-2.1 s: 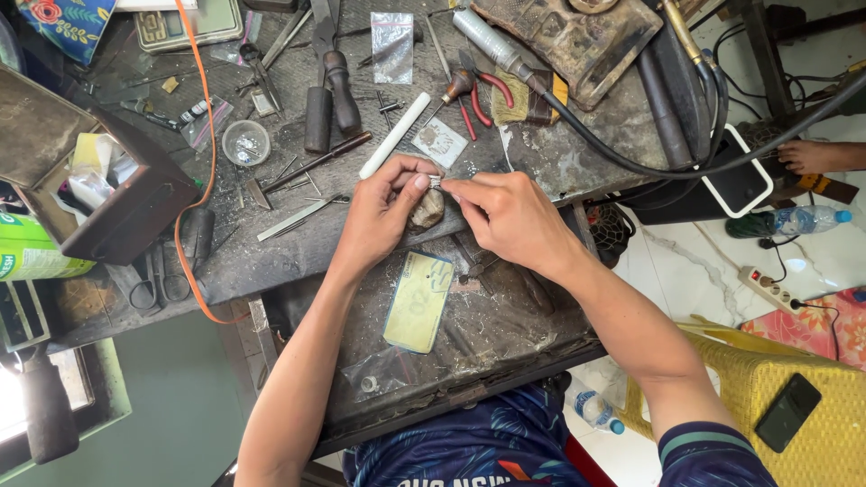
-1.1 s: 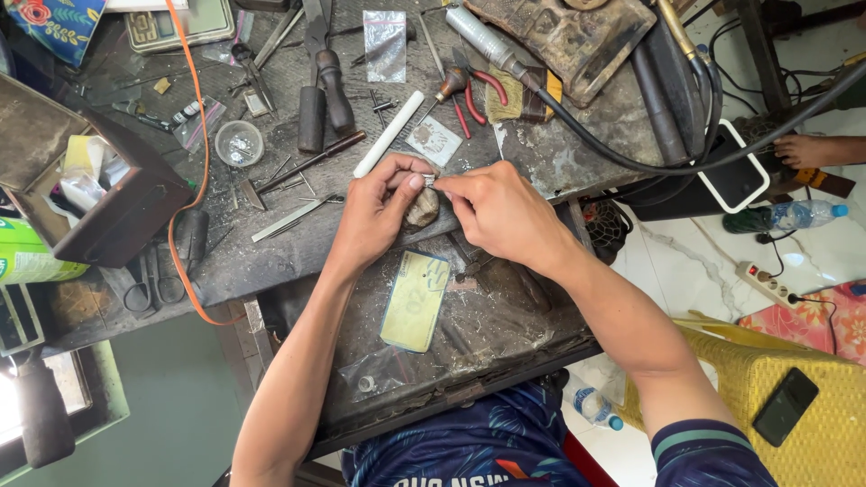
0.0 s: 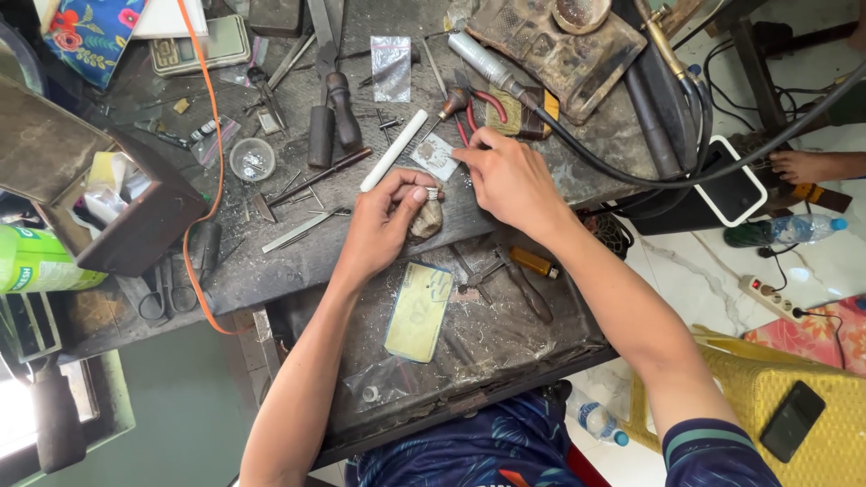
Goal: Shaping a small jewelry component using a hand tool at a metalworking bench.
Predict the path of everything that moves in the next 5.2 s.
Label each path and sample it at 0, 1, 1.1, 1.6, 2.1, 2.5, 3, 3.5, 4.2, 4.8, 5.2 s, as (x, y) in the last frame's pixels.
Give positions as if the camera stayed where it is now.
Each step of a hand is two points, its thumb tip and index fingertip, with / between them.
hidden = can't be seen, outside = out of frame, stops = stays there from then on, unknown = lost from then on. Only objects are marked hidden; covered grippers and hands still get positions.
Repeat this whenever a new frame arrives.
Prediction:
small dark pointed pick: hidden hidden hidden (476, 179) (478, 182) (483, 184) (482, 183) (484, 182) (484, 181) (452, 197) (449, 202)
right hand: (472, 167)/(457, 161) (496, 185)/(480, 177) (494, 186)/(480, 179) (484, 186)/(473, 179) (490, 188)/(478, 184) (496, 190)/(484, 185) (490, 189)/(480, 184) (491, 185)/(480, 180) (491, 184)/(481, 180) (467, 201)/(449, 198) (456, 205)/(444, 202)

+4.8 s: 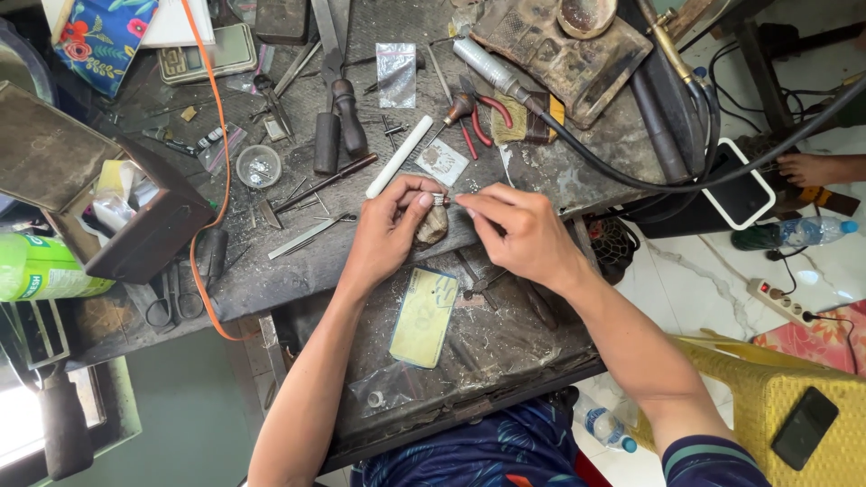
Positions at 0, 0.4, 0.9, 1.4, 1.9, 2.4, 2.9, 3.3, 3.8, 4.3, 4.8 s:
small dark pointed pick: (459, 204) (456, 209) (456, 210) (439, 197) (440, 197) (479, 199) (502, 200) stops
left hand: (430, 193)/(440, 189) (432, 196)/(439, 190) (431, 195)/(440, 189) (415, 189)/(421, 181) stops
right hand: (474, 208)/(456, 206) (463, 212)/(451, 210) (464, 213)/(449, 209) (456, 209)/(446, 212) (456, 212)/(448, 215) (489, 199)/(473, 197) (503, 216)/(488, 207) (504, 222)/(487, 208) (504, 215)/(486, 208) stops

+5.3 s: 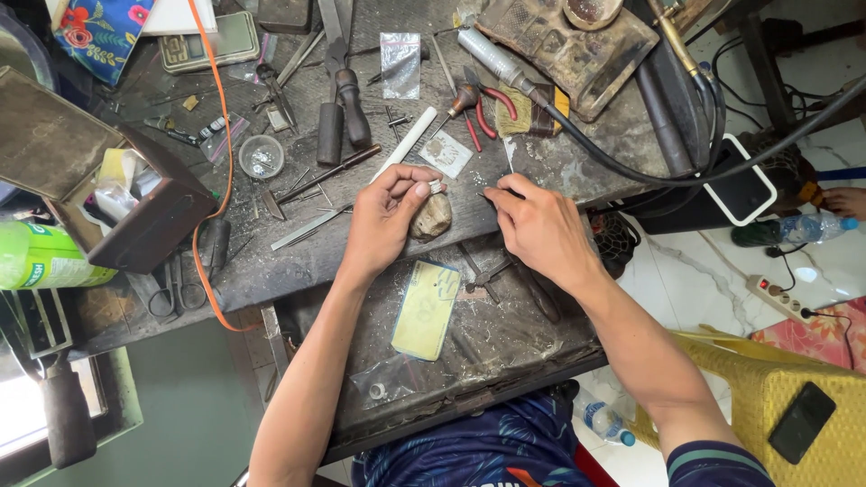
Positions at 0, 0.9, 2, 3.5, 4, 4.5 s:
small dark pointed pick: (492, 198) (489, 198) (463, 194) (465, 195) (467, 195) (458, 197)
right hand: (500, 206)/(490, 199) (498, 204)/(489, 199) (474, 202)/(459, 200) stops

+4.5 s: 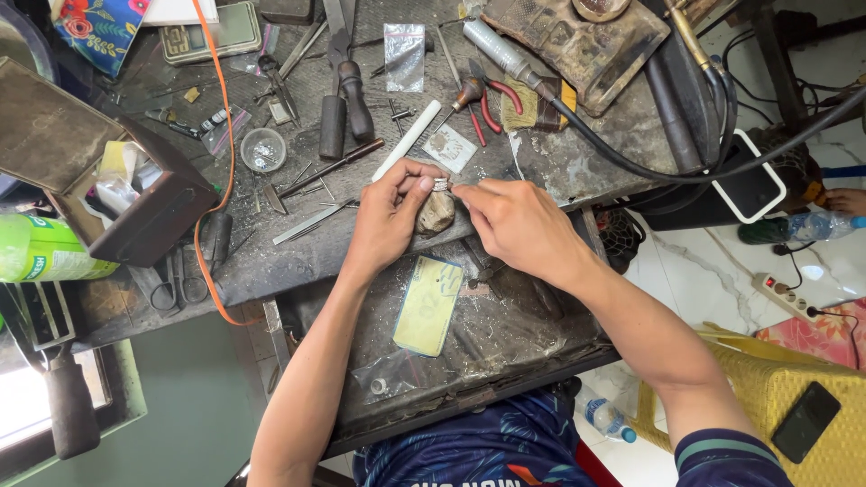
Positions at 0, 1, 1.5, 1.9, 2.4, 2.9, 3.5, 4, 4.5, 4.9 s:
small dark pointed pick: (460, 191) (453, 182) (454, 180) (457, 180) (455, 183) (447, 181) (475, 190) (488, 200) stops
right hand: (473, 201)/(454, 196) (470, 197)/(451, 194) (471, 200)/(458, 215) (471, 197)/(459, 203) (468, 193)/(464, 207) (470, 197)/(467, 211) (474, 197)/(454, 190) (485, 200)/(464, 201) (481, 203)/(468, 208) (480, 206)/(468, 209)

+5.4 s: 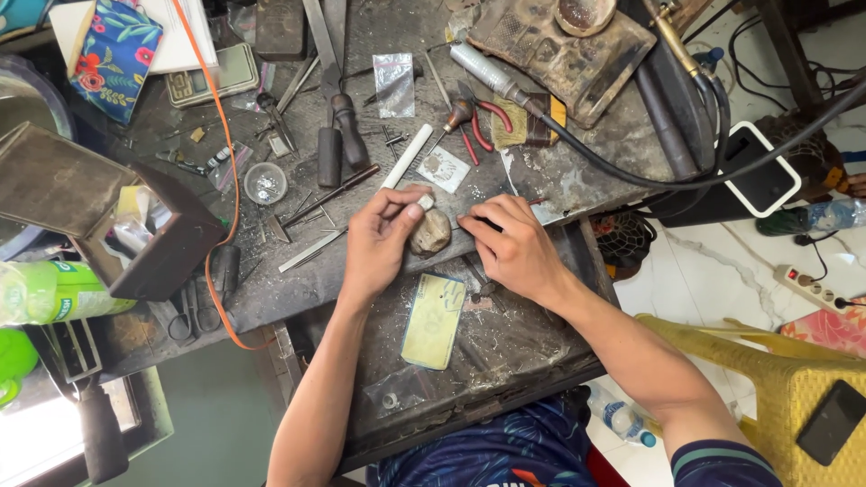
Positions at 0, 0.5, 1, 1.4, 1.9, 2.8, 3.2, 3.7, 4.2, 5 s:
graver with round wooden handle: (453, 118) (453, 118) (453, 118) (453, 118) (453, 118) (459, 183) (462, 211) (460, 210) stops
right hand: (476, 226)/(465, 228) (477, 226)/(465, 226) (478, 226)/(466, 226) (478, 226)/(466, 226) (475, 224)/(466, 222) (472, 151)/(437, 136) (453, 217)/(436, 209) (453, 213)/(436, 209) (451, 212)/(434, 211) (448, 215)/(453, 226)

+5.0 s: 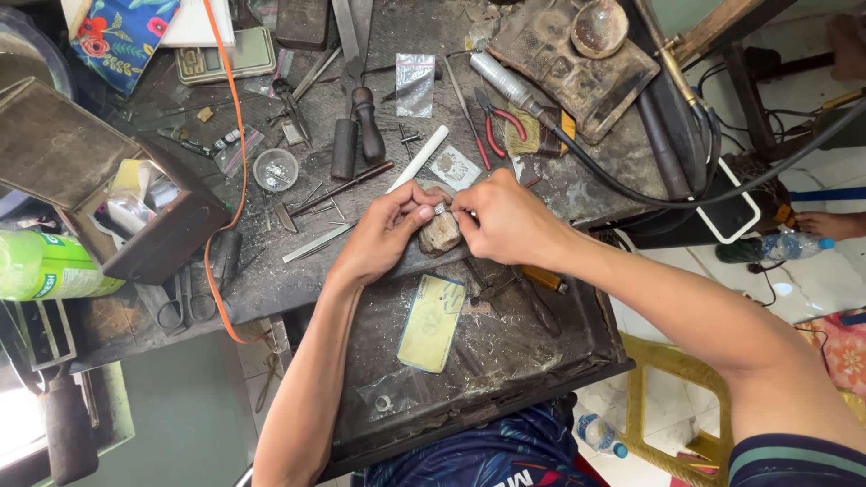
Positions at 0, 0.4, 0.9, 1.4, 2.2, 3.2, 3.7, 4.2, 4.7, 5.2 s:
right hand: (460, 217)/(463, 229) (465, 218)/(477, 231) (463, 232)/(472, 242) (460, 226)/(472, 239) (464, 227)/(476, 238) (463, 218)/(472, 222) (464, 221)/(464, 224) (466, 215)/(448, 213) (461, 215)/(446, 215) (461, 214)/(461, 226)

